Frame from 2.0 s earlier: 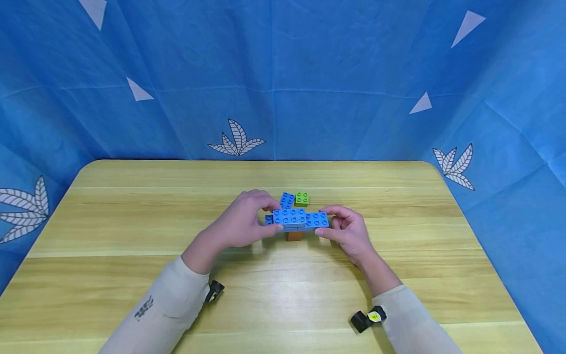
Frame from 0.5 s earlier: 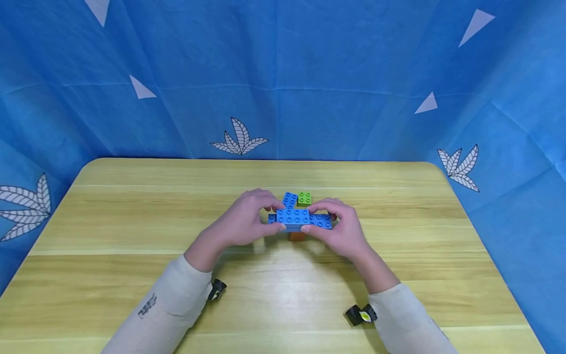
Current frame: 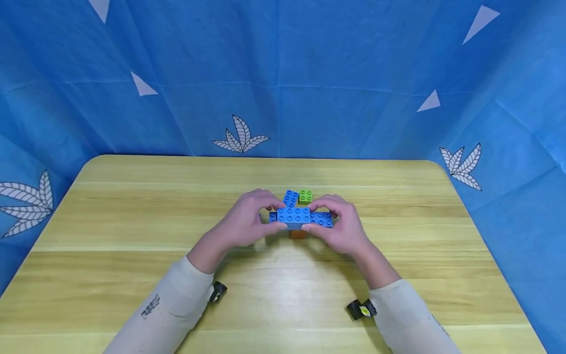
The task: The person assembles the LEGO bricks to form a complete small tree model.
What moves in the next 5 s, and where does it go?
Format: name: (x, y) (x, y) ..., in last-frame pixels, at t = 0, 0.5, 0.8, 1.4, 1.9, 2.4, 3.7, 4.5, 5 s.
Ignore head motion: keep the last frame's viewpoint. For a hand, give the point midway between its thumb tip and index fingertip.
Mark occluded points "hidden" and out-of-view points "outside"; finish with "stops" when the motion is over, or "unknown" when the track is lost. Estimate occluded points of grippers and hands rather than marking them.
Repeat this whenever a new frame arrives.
long blue LEGO brick: (294, 216) (294, 216) (294, 216) (294, 216) (294, 215) (295, 215) (290, 211) (287, 211) (288, 205)
small light blue LEGO brick: hidden hidden hidden (259, 216) (259, 216) (259, 216) (252, 217) (287, 188) (307, 200)
left hand: (288, 217) (288, 219) (287, 218) (289, 217) (290, 217) (289, 216) (255, 216) (289, 190) (309, 202)

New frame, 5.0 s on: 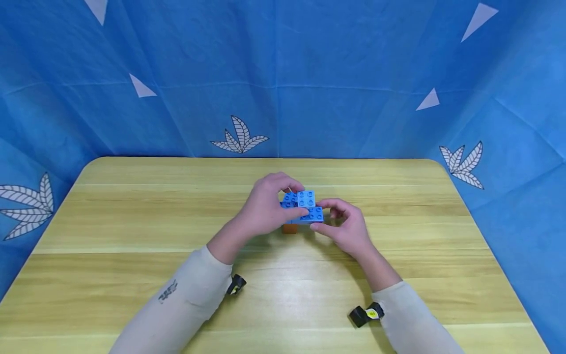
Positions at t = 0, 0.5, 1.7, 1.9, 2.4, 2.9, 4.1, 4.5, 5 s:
small light blue LEGO brick: (306, 200) (308, 208) stops
left hand: (308, 202) (310, 211) (288, 212) (287, 211) (288, 212) (287, 212) (268, 183) (282, 190) (286, 198)
right hand: (316, 215) (317, 216) (308, 211) (307, 211) (305, 212) (304, 212) (313, 213) stops

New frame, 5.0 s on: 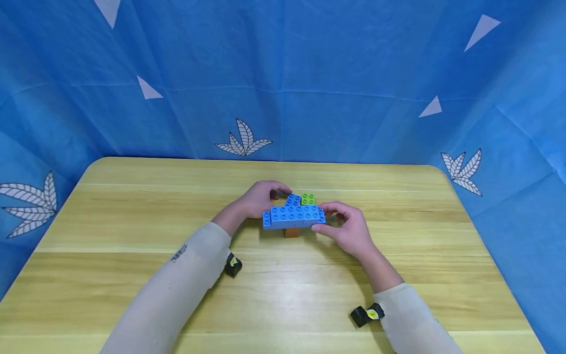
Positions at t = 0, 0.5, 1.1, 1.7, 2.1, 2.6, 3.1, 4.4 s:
long blue LEGO brick: (293, 201) (291, 196) (291, 193) (288, 192) (281, 189) (286, 184) (292, 199) (293, 206)
left hand: (289, 200) (284, 195) (288, 195) (284, 194) (277, 191) (279, 186) (285, 200) (286, 208)

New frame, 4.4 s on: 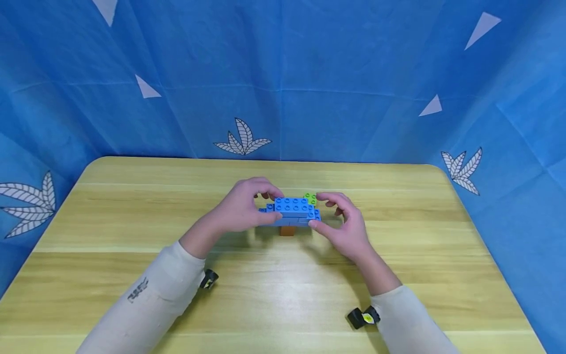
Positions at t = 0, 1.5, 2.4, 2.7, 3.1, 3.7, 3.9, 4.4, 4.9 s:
small green LEGO brick: (310, 199) (310, 199) (310, 199) (310, 199) (310, 198) (314, 194) (315, 192) (313, 188) (299, 196)
right hand: (314, 209) (304, 210) (306, 208) (323, 195) (317, 198) (317, 195) (318, 193) (319, 191) (303, 198)

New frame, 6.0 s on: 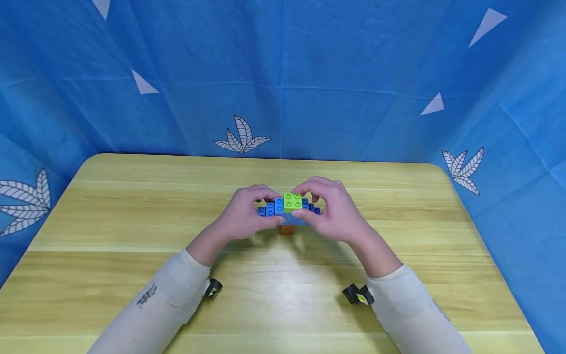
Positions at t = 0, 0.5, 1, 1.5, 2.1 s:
LEGO tree base with orange trunk: (289, 223) (288, 223) (290, 222) (289, 217) (289, 206)
long blue LEGO brick: (283, 216) (282, 217) (282, 216) (282, 209) (282, 196)
small light blue LEGO brick: (310, 207) (310, 212) (308, 215) (307, 208) (305, 197)
long blue LEGO brick: (280, 206) (291, 213) (291, 214) (292, 205) (290, 186)
small green LEGO brick: (293, 202) (293, 202) (293, 202) (293, 192) (291, 176)
left hand: (287, 210) (279, 206) (264, 215) (265, 210) (265, 201)
right hand: (294, 204) (306, 206) (321, 217) (319, 212) (317, 204)

